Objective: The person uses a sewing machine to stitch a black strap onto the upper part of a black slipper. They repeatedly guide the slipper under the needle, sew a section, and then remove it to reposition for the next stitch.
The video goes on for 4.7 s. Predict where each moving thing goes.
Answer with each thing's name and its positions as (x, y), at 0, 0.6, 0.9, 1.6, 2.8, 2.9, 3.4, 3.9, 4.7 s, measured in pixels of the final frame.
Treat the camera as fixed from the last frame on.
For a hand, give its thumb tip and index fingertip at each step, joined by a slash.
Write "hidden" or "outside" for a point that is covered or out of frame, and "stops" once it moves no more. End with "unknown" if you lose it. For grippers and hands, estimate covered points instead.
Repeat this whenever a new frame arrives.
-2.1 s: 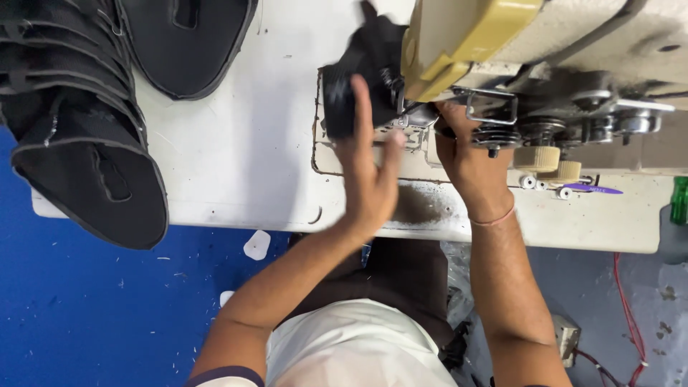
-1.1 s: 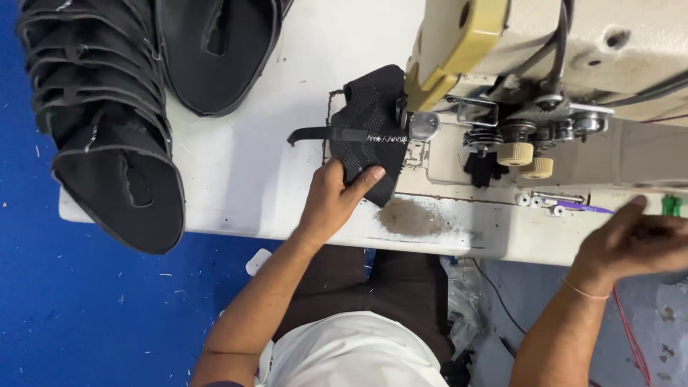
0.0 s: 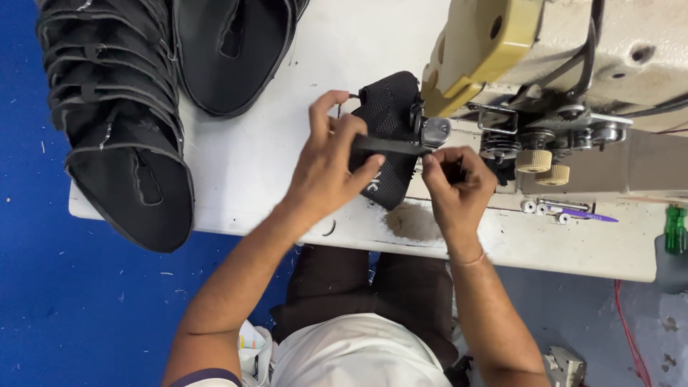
black slipper upper with strap: (387, 140) (378, 140) (383, 140) (377, 123) (378, 129) (377, 127) (402, 155) (404, 158) (412, 163)
small metal thread snips: hidden (459, 144) (458, 150) (418, 191) hidden hidden (457, 207) (442, 218) (413, 238)
left hand: (379, 157)/(360, 132) (365, 143)/(338, 152) (369, 132)/(340, 138) (366, 120)/(337, 129) (369, 127)/(339, 132) (368, 127)/(338, 131) (368, 184)/(391, 185) (390, 153)/(391, 106) (391, 153)/(386, 143)
right hand: (429, 156)/(433, 162) (417, 150)/(446, 140) (420, 151)/(453, 138) (400, 184)/(403, 201) outside outside/(678, 188) (478, 163)/(457, 168) (418, 204)/(420, 170) (402, 201)/(397, 193)

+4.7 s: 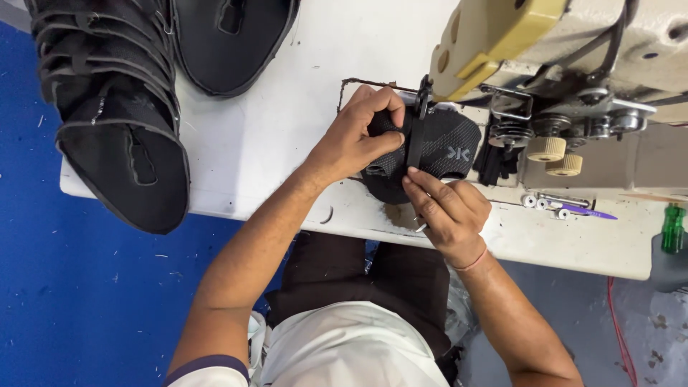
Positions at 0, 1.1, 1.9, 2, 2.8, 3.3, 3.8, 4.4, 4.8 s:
black slipper upper with strap: (421, 148) (410, 124) (397, 121) (402, 118) (409, 106) (411, 112) (404, 120) (388, 78) (382, 77)
black slipper upper with strap: (231, 41) (231, 41) (231, 41) (231, 41) (231, 41) (231, 41) (231, 41) (231, 41) (217, 15)
small metal thread snips: (420, 225) (415, 205) (423, 172) (425, 170) hidden hidden hidden hidden (429, 226)
left hand: (400, 139)/(395, 128) (403, 137)/(395, 106) (420, 89)/(422, 76) (418, 97)/(420, 81) (392, 95)/(380, 74) (398, 138)/(397, 108) (392, 149)/(382, 115) (399, 113)/(389, 81) outside
right hand: (410, 187)/(406, 178) (401, 171)/(400, 163) (417, 142)/(414, 131) (425, 142)/(421, 127) (430, 140)/(438, 113) (419, 166)/(425, 139) (431, 162)/(425, 137) (455, 152)/(449, 126) (448, 235)/(438, 221)

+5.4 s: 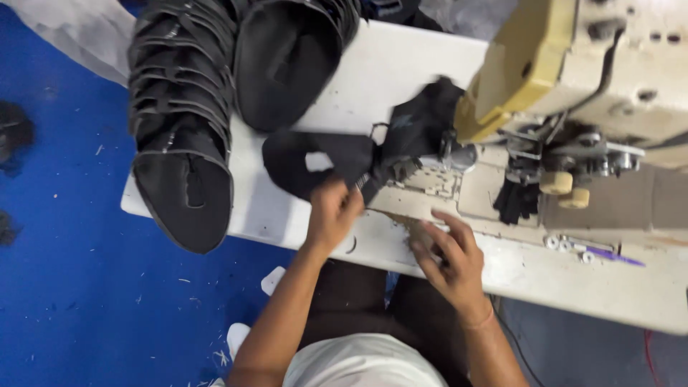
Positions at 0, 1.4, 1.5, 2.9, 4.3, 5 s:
black slipper upper with strap: (425, 124) (425, 124) (425, 124) (483, 56) hidden hidden
black slipper upper with strap: (320, 164) (428, 267) (432, 240) (448, 172) (453, 176) (438, 173)
small metal thread snips: (435, 254) hidden hidden hidden (450, 245) (440, 240)
left hand: (357, 187)/(350, 196) (428, 273)/(408, 213) (431, 247)/(411, 187) (493, 58)/(476, 40) (434, 180)/(433, 155) (436, 166)/(435, 135)
right hand: (418, 246)/(422, 223) (453, 283)/(455, 263) (458, 255)/(463, 234) (530, 125)/(503, 118) (443, 227)/(433, 208) (435, 211)/(431, 197)

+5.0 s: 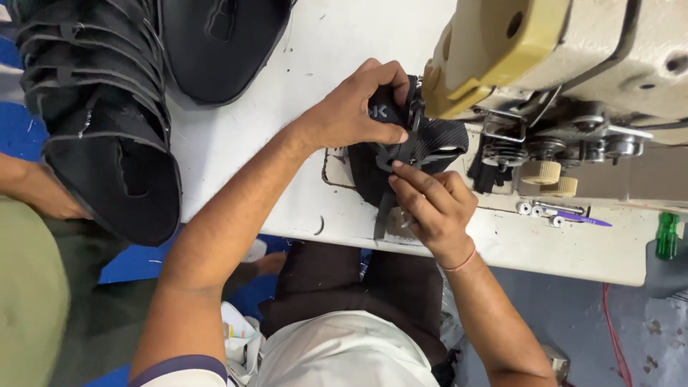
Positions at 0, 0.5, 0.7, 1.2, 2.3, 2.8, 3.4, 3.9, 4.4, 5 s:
black slipper upper with strap: (403, 148) (403, 148) (399, 147) (398, 146) (401, 142) (400, 126) (400, 122) (405, 142) (399, 132) (386, 88)
small metal thread snips: (405, 223) (409, 221) (411, 212) (420, 194) hidden hidden hidden hidden hidden hidden
left hand: (401, 141)/(399, 105) (402, 138)/(399, 102) (401, 133)/(400, 95) (416, 105)/(418, 90) (420, 108)/(421, 88) (405, 122)/(379, 129) (384, 89)/(395, 64) (382, 161)/(369, 129) (389, 153)/(370, 117) (407, 185)/(370, 140)
right hand: (400, 191)/(395, 177) (403, 197)/(397, 179) (409, 190)/(399, 173) (416, 176)/(405, 157) unknown

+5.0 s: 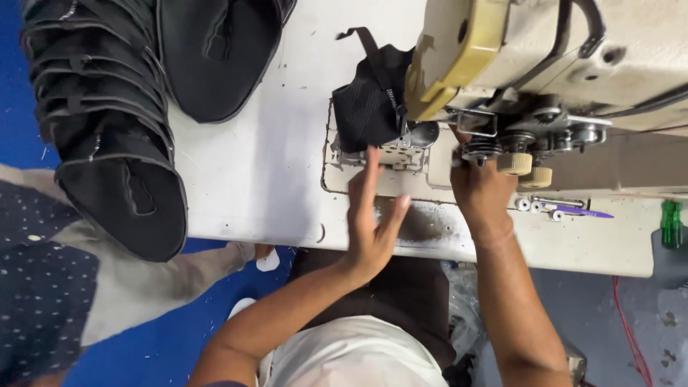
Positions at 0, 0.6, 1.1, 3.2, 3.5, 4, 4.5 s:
black slipper upper with strap: (374, 99) (379, 128) (381, 146) (378, 128) (381, 141) (406, 170) (412, 159)
small metal thread snips: hidden (668, 229) hidden hidden hidden hidden (413, 233)
left hand: (398, 189)/(360, 148) (387, 146)/(377, 147) (353, 152)/(337, 110) (368, 124)/(339, 136) (370, 139)/(351, 156) (388, 152)/(375, 93) (385, 161)/(382, 138)
right hand: (463, 152)/(454, 132) (647, 213)/(665, 226) (570, 226)/(568, 211) outside (519, 208)/(510, 210) (479, 168)/(483, 181) (410, 196)/(405, 187)

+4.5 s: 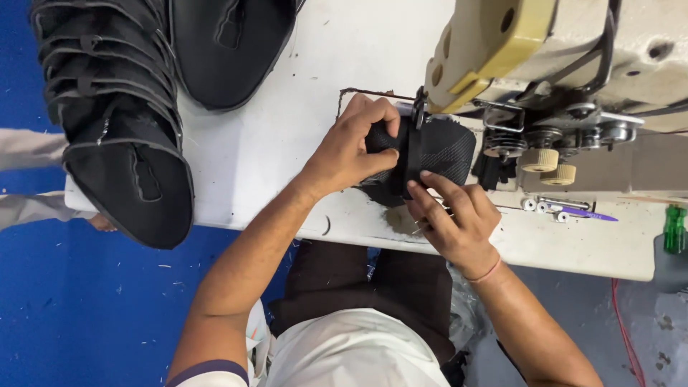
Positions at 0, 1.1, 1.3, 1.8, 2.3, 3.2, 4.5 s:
black slipper upper with strap: (419, 156) (409, 152) (411, 145) (395, 140) (414, 113) (397, 123) (372, 97)
small metal thread snips: (417, 229) (412, 223) (413, 221) (418, 191) (434, 194) (499, 206) hidden
left hand: (392, 157)/(390, 133) (404, 157)/(386, 132) (401, 155)/(390, 126) (399, 126)/(401, 99) (411, 125)/(410, 109) (369, 106)/(385, 77) (359, 126)/(346, 96)
right hand: (416, 192)/(412, 183) (403, 191)/(399, 183) (407, 188)/(401, 179) (414, 162)/(407, 152) (427, 167)/(428, 141) (471, 185)/(487, 176) (467, 195)/(455, 175)

